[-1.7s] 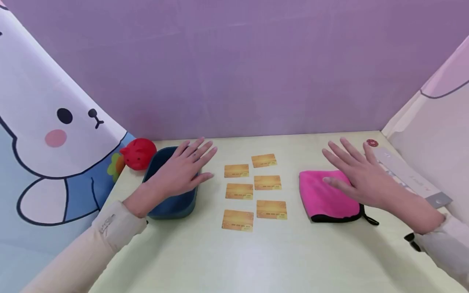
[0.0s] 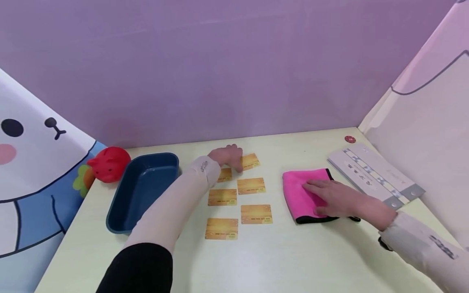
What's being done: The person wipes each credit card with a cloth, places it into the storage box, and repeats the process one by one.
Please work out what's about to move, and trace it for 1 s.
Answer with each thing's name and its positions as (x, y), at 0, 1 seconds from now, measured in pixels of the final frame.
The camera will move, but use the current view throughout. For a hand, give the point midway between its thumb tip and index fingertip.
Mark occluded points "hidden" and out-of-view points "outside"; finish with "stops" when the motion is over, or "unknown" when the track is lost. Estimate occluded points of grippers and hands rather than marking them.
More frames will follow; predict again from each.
gold credit card: (248, 162) (253, 148)
left hand: (239, 163) (248, 145)

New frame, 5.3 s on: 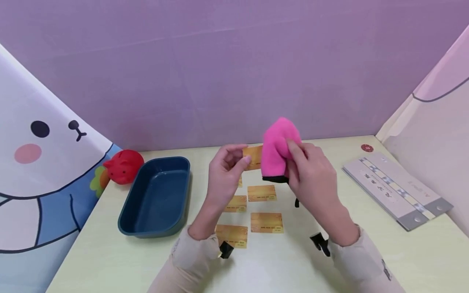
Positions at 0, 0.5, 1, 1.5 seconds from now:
pink cloth with black trim: (281, 150) (311, 140) stops
gold credit card: (258, 157) (252, 153) (255, 156) (253, 149)
right hand: (287, 149) (322, 137) stops

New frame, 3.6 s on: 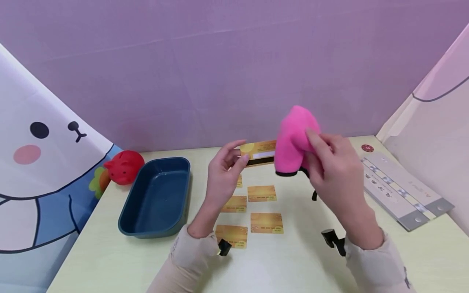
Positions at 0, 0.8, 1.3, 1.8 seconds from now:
pink cloth with black trim: (296, 141) (260, 162) (268, 161) (295, 153)
gold credit card: (259, 153) (253, 160) (249, 163) (250, 157)
left hand: (246, 149) (246, 158) (248, 159) (237, 152)
right hand: (306, 140) (262, 164) (271, 161) (302, 147)

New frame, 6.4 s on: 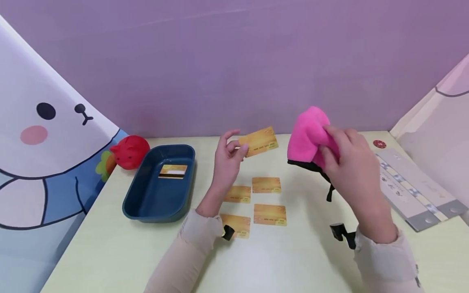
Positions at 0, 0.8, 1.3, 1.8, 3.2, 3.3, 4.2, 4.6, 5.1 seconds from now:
pink cloth with black trim: (311, 140) (270, 152) (277, 152) (305, 141) (278, 153) (282, 152) (301, 141) (303, 140) (300, 138)
gold credit card: (258, 142) (258, 150) (258, 155) (253, 145) (258, 157) (261, 156) (253, 142) (253, 140) (258, 143)
left hand: (244, 137) (259, 151) (259, 151) (239, 140) (257, 150) (255, 149) (243, 143) (240, 152) (246, 140)
right hand: (324, 137) (277, 153) (283, 153) (313, 139) (286, 152) (290, 150) (313, 138) stops

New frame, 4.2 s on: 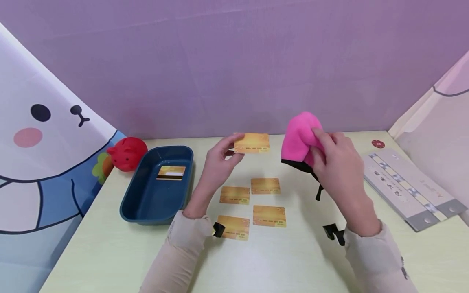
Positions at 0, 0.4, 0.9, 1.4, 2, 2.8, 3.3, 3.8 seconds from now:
pink cloth with black trim: (301, 142) (303, 141) (300, 139) (269, 153) (294, 147) (276, 152) (262, 161) (270, 158)
gold credit card: (252, 143) (252, 141) (257, 144) (263, 150) (269, 158) (254, 153) hidden hidden
left hand: (242, 144) (240, 153) (245, 141) (262, 158) (262, 153) (253, 149) (256, 158) (255, 156)
right hand: (312, 138) (315, 137) (312, 138) (275, 156) (305, 143) (284, 151) (265, 164) (274, 160)

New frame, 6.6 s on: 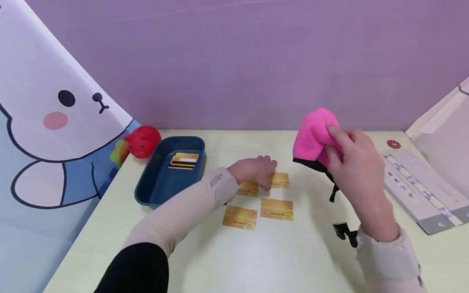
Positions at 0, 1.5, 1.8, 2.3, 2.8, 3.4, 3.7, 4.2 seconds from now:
pink cloth with black trim: (315, 140) (318, 135) (317, 134) (276, 149) (281, 152) (320, 141) (293, 145) (268, 158)
gold credit card: (277, 180) (274, 155) (262, 139) hidden hidden (260, 140) (266, 148) hidden
left hand: (270, 180) (269, 149) (252, 133) (266, 148) (267, 153) (248, 135) (256, 141) (266, 153)
right hand: (328, 136) (331, 132) (330, 131) (284, 151) (286, 153) (330, 137) (303, 144) (273, 160)

